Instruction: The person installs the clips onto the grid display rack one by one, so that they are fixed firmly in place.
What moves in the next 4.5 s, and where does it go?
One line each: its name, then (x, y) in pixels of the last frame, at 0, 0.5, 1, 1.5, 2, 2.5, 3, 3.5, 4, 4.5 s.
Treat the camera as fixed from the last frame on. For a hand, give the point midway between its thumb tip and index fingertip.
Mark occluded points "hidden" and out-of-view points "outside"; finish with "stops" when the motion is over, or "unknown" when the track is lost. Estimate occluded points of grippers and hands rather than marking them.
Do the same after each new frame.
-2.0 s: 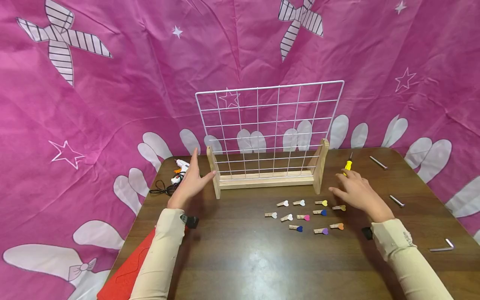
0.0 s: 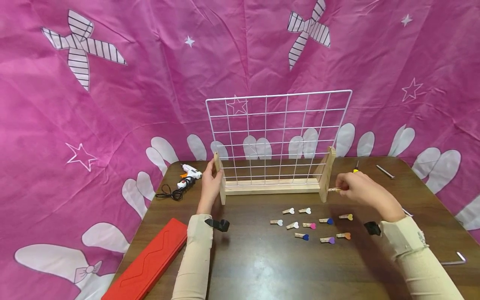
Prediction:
yellow heart wooden clip: (334, 190) (326, 171) (315, 150) (298, 121) (268, 99) (234, 91) (214, 91) (210, 99) stops
right hand: (338, 192) (328, 171) (316, 149) (298, 121) (269, 95) (236, 85) (216, 85) (215, 90) (214, 93) (236, 100)

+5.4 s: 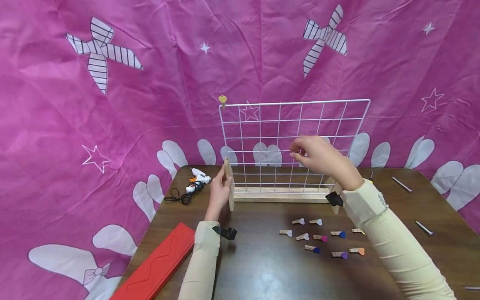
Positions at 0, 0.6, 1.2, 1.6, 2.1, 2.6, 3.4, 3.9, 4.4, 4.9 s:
white heart wooden clip: (316, 222) (316, 222) (316, 222) (315, 221) (315, 222) (314, 220) (306, 199) (289, 177) (271, 150) (254, 116)
right hand: (289, 155) (308, 192) (316, 220) (316, 223) (316, 223) (317, 221) (308, 200) (288, 175) (271, 146) (257, 112)

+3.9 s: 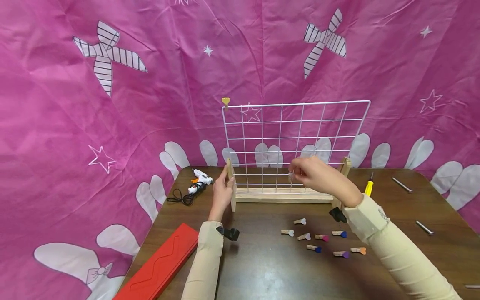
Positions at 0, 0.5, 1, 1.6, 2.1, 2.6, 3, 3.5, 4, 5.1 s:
white heart wooden clip: (291, 176) (273, 149) (256, 116) (243, 101) stops
right hand: (290, 175) (273, 146) (260, 112) (246, 96) (246, 99) (252, 101) (267, 129) (279, 164) (291, 201) (303, 220)

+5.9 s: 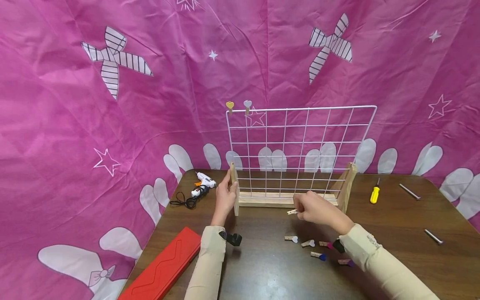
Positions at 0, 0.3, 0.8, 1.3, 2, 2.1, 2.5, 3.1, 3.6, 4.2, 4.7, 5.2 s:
white heart wooden clip: (293, 212) (289, 204) (280, 169) (268, 120) (261, 107) stops
right hand: (297, 213) (293, 204) (277, 168) (267, 118) (261, 104) (260, 103) (262, 104) (279, 140) (300, 172) (338, 209) (365, 235) (367, 240)

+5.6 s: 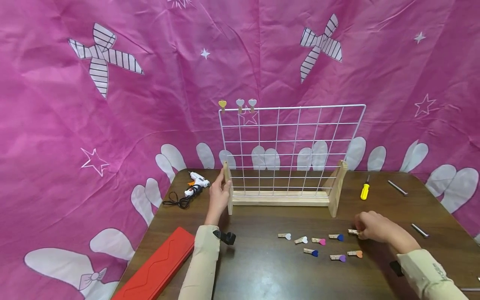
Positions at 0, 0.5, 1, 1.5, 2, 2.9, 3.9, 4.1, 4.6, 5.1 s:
yellow heart wooden clip: (354, 232) (343, 222) (318, 188) (294, 145) (274, 104) (266, 104) stops
right hand: (358, 235) (346, 223) (317, 187) (295, 142) (276, 101) (269, 100) (293, 170) (291, 187) (286, 224) (287, 236)

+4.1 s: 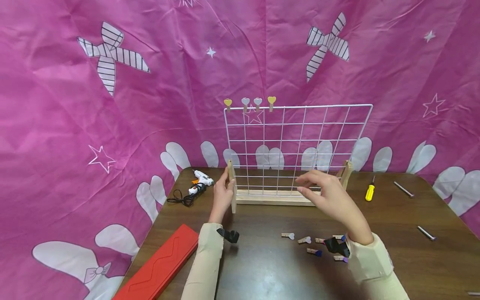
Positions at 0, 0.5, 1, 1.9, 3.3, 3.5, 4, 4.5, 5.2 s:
white heart wooden clip: (288, 235) (288, 235) (287, 234) (287, 237) (293, 123) (291, 109) (287, 104) stops
right hand: (295, 187) (290, 224) (291, 236) (290, 238) (294, 120) (292, 106) (290, 100) (289, 101) (286, 102)

